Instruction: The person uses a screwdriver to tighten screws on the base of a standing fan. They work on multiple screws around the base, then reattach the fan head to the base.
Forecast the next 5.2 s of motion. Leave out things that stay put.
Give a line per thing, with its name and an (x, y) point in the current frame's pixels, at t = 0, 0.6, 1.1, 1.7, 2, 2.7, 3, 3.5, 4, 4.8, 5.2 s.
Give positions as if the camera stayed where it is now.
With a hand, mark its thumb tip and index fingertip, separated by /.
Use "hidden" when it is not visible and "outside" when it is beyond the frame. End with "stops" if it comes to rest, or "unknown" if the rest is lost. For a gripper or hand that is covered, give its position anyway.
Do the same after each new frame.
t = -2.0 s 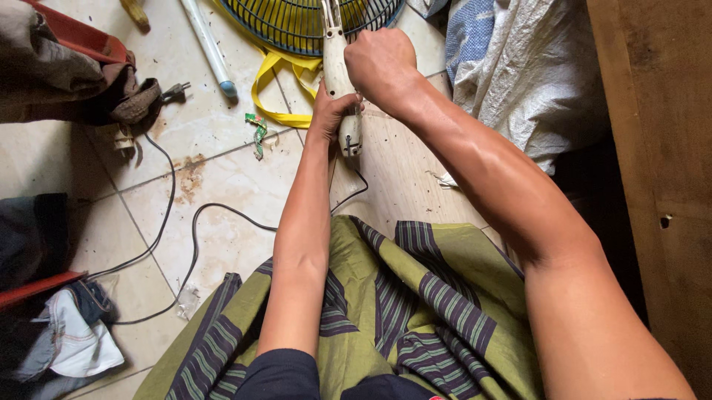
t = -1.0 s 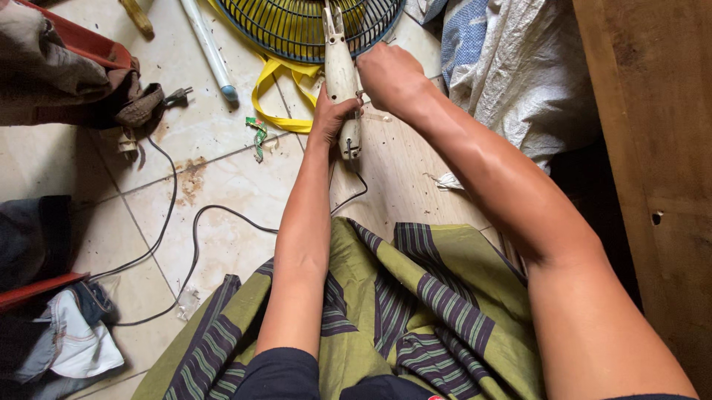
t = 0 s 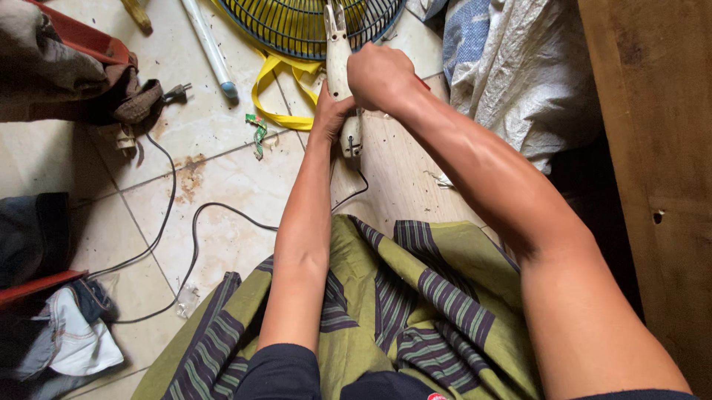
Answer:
yellow screwdriver with clear handle: hidden hidden (374, 91) (377, 78) (380, 71) (370, 69) (374, 67) (382, 80) (377, 85) (372, 86) (363, 80)
left hand: (361, 97)/(348, 73) (363, 99)/(347, 70) (359, 100)/(346, 75) (356, 100)/(344, 78) (352, 97)/(350, 83) (359, 100)/(339, 78) (356, 100)/(329, 79) (360, 102)/(326, 88) stops
right hand: (367, 89)/(368, 81) (362, 83)/(362, 83) (381, 83)/(380, 79) (379, 89)/(384, 84) (379, 78)/(394, 79) (359, 102)/(368, 94) (366, 94)/(374, 88) (394, 89)/(397, 78) (389, 84)/(393, 74) (388, 84)/(387, 80) (368, 66)/(365, 68)

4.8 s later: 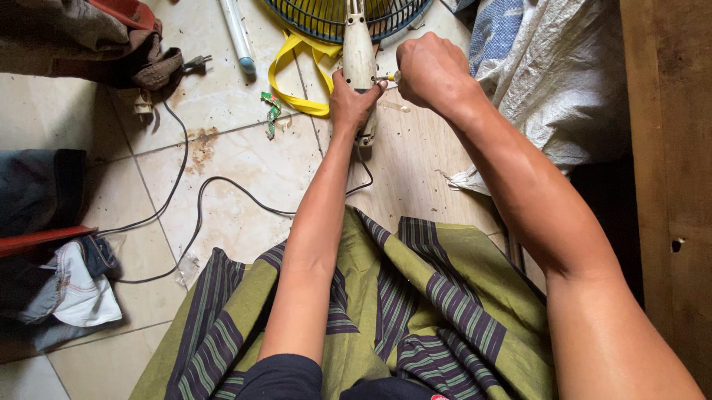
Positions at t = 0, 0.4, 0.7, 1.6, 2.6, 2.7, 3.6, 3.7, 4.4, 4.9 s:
yellow screwdriver with clear handle: (397, 77) (389, 70) (388, 65) (389, 64) hidden hidden hidden hidden hidden hidden
right hand: (414, 77)/(413, 72) (396, 56)/(393, 58) (403, 51)/(392, 49) (407, 53)/(404, 55) (380, 62)/(381, 63) (382, 64)/(382, 60) (385, 69)/(389, 50) (389, 68)/(389, 44) (387, 82)/(397, 67) (383, 73)/(384, 75)

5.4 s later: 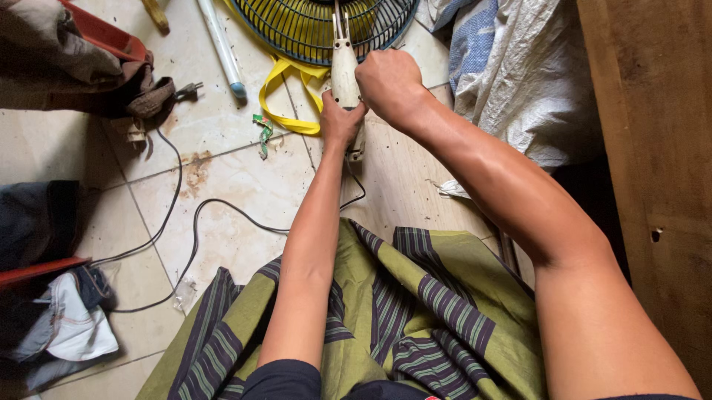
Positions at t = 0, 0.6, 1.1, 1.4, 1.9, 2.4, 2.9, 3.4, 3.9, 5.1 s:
left hand: (366, 102)/(336, 91) (371, 104)/(336, 92) (361, 106)/(355, 88) (365, 105)/(355, 84) (366, 105)/(353, 84) (366, 109)/(354, 85) (362, 112)/(350, 88) (366, 108)/(357, 86) (366, 112)/(348, 89) (370, 114)/(353, 92)
right hand: (376, 86)/(377, 84) (356, 99)/(357, 88) (364, 81)/(363, 84) (363, 98)/(364, 87) (367, 95)/(367, 96) (370, 102)/(369, 96) (383, 103)/(381, 102) (371, 105)/(375, 105) (389, 106)/(393, 100) (379, 119)/(379, 104)

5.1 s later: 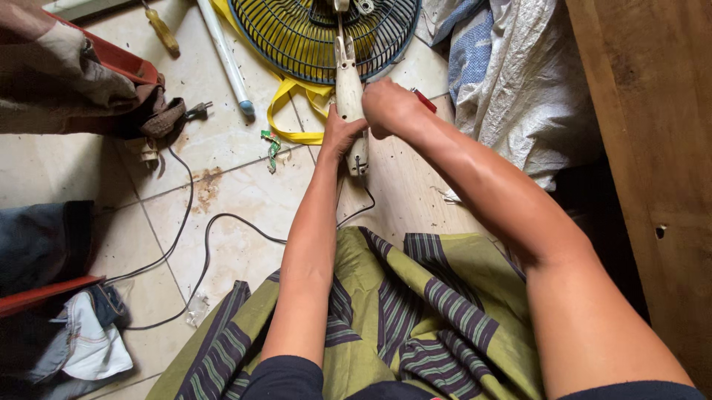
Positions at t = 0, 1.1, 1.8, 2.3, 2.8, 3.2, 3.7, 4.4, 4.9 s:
right hand: (380, 123)/(379, 109) (371, 111)/(372, 110) (375, 107)/(378, 108) (375, 112)/(375, 103) (374, 111)/(377, 100) (372, 109)/(376, 110) (386, 116)/(388, 109) (381, 120)/(382, 104) (374, 111)/(374, 107)

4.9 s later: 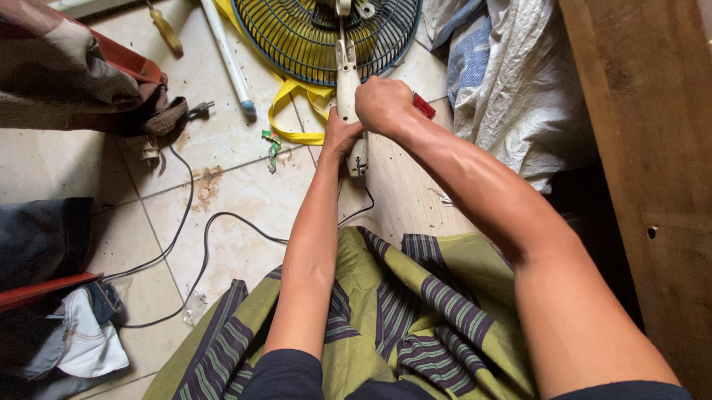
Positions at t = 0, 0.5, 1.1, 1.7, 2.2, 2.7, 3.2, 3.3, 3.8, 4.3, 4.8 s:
yellow screwdriver with clear handle: hidden (398, 93) (382, 105) (382, 111) (388, 126) (387, 130) (389, 144) stops
left hand: (372, 120)/(352, 102) (365, 117)/(353, 104) (368, 119)/(343, 103) (370, 118)/(345, 110) (359, 123)/(327, 106) (360, 125)/(330, 112) (357, 126)/(326, 112) (360, 128)/(327, 112) (360, 131)/(328, 112) (361, 132)/(325, 108) (364, 132)/(329, 103)
right hand: (373, 111)/(373, 107) (402, 96)/(411, 90) (376, 110)/(387, 109) (375, 117)/(382, 115) (386, 135)/(394, 123) (387, 137)/(393, 125) (364, 110)/(365, 101) (363, 107)/(365, 100) (365, 106)/(369, 102) (335, 106)/(336, 103) (342, 111)/(342, 111)

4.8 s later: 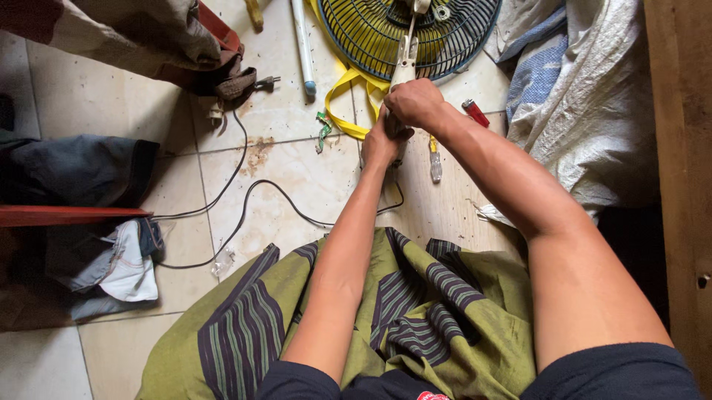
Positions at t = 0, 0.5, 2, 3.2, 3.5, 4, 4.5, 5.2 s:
yellow screwdriver with clear handle: (434, 150) (434, 150) (408, 110) (403, 113) (402, 114) (410, 114) (403, 115) (401, 115)
right hand: (397, 108)/(397, 108) (405, 105)/(406, 95) (424, 111)/(423, 102) (406, 116)/(406, 108) (412, 107)/(413, 104) (411, 114)/(426, 110) (414, 125)/(419, 119) (414, 123)/(417, 115)

